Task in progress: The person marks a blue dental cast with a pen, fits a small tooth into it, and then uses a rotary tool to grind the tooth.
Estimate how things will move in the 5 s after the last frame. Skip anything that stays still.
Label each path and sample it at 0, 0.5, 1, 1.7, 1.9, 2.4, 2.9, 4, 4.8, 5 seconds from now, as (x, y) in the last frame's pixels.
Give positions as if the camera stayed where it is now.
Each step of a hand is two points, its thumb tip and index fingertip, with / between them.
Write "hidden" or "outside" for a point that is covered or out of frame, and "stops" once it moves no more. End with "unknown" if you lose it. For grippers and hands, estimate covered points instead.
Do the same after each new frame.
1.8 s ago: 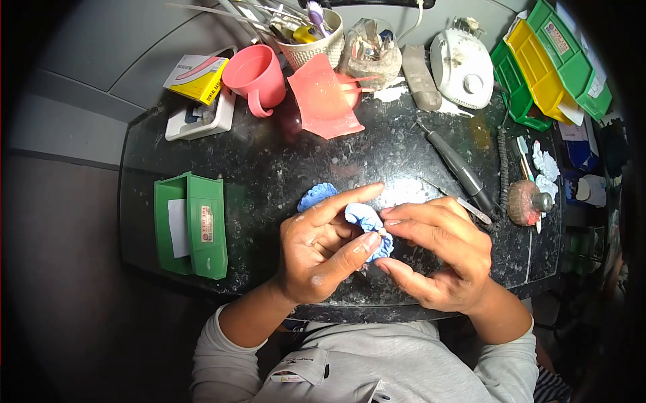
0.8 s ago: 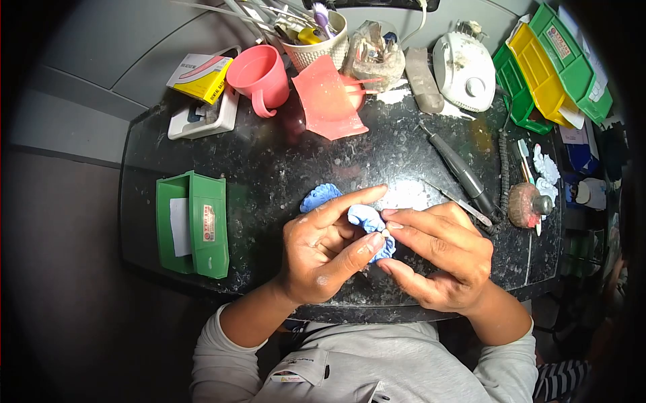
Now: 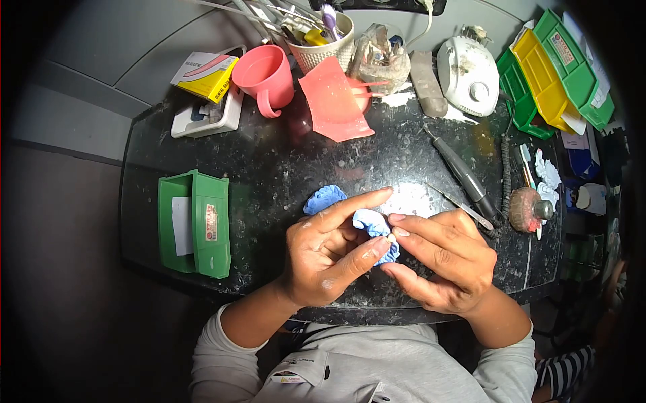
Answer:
blue horseshoe-shaped dental cast: (378, 230) (378, 229) (378, 238) (379, 246) (380, 246) (379, 271) (384, 276) (394, 241) stops
small artificial tooth: (392, 238) (392, 237) (392, 246) (399, 255) (399, 255) (398, 267) hidden hidden (402, 233) (403, 232)
left hand: (377, 240)/(378, 185) (377, 243)/(378, 186) (380, 247)/(381, 193) (383, 256)/(389, 201) (385, 256)/(392, 204) (378, 262)/(386, 232) (388, 261)/(391, 246) (393, 255)/(391, 208) (394, 249)/(391, 217) (393, 248)/(393, 217)
right hand: (388, 265)/(398, 229) (389, 265)/(398, 228) (392, 265)/(402, 236) (404, 260)/(408, 245) (405, 261)/(406, 245) (409, 272)/(410, 258) (410, 270)/(408, 253) (405, 236)/(399, 222) (410, 237)/(407, 224) (409, 237)/(405, 224)

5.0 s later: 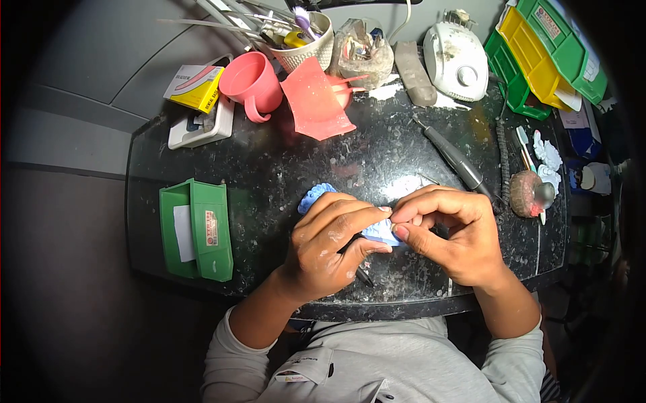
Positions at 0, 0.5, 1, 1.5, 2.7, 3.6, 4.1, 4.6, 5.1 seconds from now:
small artificial tooth: (393, 225) (394, 225) (394, 224) (393, 228) hidden (390, 232) (390, 211) (368, 200) (365, 192)
gray rotary tool handpiece: (454, 159) (454, 159) (454, 159) (454, 159) (454, 159) (454, 159) (454, 159) (438, 144) (436, 143)
left hand: (386, 242)/(381, 211) (386, 242)/(384, 208) (387, 242)/(386, 207) (388, 244)/(385, 211) (390, 247)/(388, 204) (385, 232)/(391, 212) (379, 219)/(384, 209) (358, 201)/(358, 191) (362, 197)/(354, 183)
right hand: (399, 230)/(395, 217) (401, 229)/(397, 215) (400, 227)/(399, 213) (400, 231)/(398, 220) (404, 223)/(399, 218) (404, 222)/(396, 215) (400, 200)/(397, 196) (447, 164)/(460, 140) (446, 169)/(457, 150)

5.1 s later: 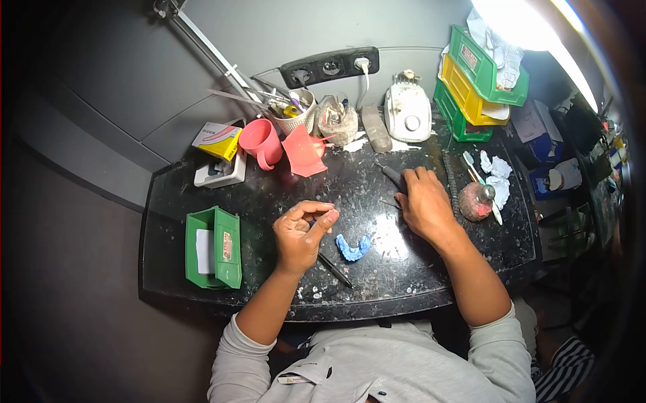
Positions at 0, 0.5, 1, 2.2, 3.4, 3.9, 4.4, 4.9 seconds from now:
left hand: (334, 212)/(329, 204) (331, 208)/(329, 200) (331, 208)/(329, 200) (334, 206)/(334, 200) (331, 214)/(333, 208) (313, 201)/(310, 196) (312, 206)/(308, 202) (305, 211)/(301, 209)
right hand: (400, 193)/(407, 179) (400, 196)/(405, 179) (399, 196)/(405, 180) (396, 197)/(403, 179) (372, 173)/(373, 158) (343, 137)/(343, 133) (346, 149)/(345, 138) (363, 162)/(362, 151)

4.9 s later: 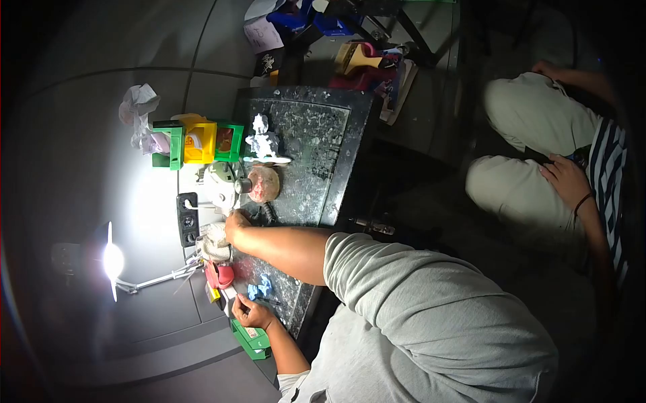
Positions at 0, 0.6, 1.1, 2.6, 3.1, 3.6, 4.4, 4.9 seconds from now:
left hand: (238, 292)/(237, 293) (240, 291)/(238, 291) (237, 296)/(236, 296) (236, 284)/(228, 285) (237, 288)/(223, 286) (240, 285)/(233, 281) (240, 280)/(236, 282) unknown

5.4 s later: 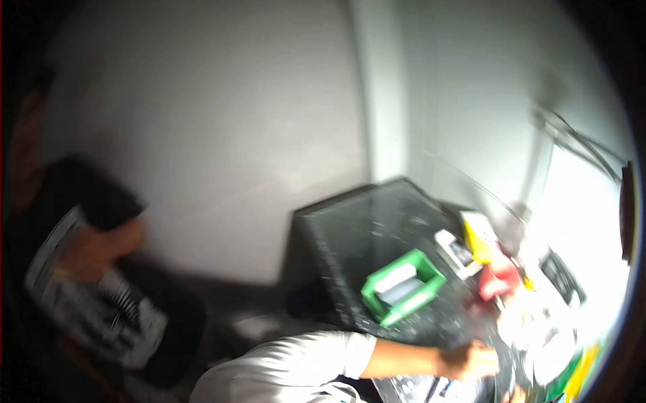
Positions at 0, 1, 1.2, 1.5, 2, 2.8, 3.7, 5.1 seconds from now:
gray rotary tool handpiece: hidden (517, 387) (529, 383) (562, 368) (555, 366) (562, 370) (509, 395) outside
left hand: (484, 377)/(488, 371) (491, 369)/(493, 369) (490, 371)/(492, 371) (490, 372)/(492, 371) (491, 371)/(493, 370) (491, 364)/(494, 363) (488, 361)/(496, 363) (480, 389)/(490, 381)
right hand: (505, 396)/(511, 386) (516, 393)/(522, 389) (531, 385)/(529, 385) (553, 356)/(555, 374) (549, 357)/(551, 373) (563, 354)/(568, 366) (509, 391)/(508, 388) (470, 396)/(484, 391)

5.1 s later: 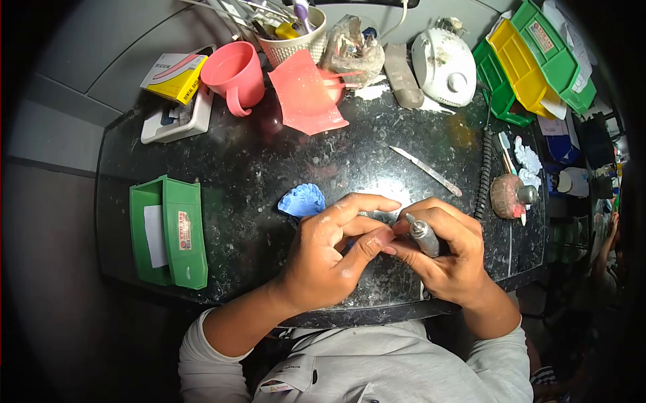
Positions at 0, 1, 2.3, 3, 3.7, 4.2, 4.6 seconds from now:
small artificial tooth: hidden hidden (391, 219) (397, 218) (365, 202) (367, 201) (362, 196)
gray rotary tool handpiece: (424, 237) (432, 231) (440, 214) (443, 207) (419, 214) (471, 151) (463, 112)
left hand: (388, 231)/(390, 199) (384, 225)/(387, 214) (383, 225)/(384, 210) (389, 225)/(388, 215) (364, 204)/(358, 187) (367, 202)/(362, 188) (362, 196)/(357, 183)
right hand: (386, 246)/(398, 223) (405, 232)/(403, 215) (406, 225)/(409, 216) (419, 205)/(413, 201) (397, 218)/(424, 229) (444, 143)/(462, 127) (449, 122)/(462, 78)

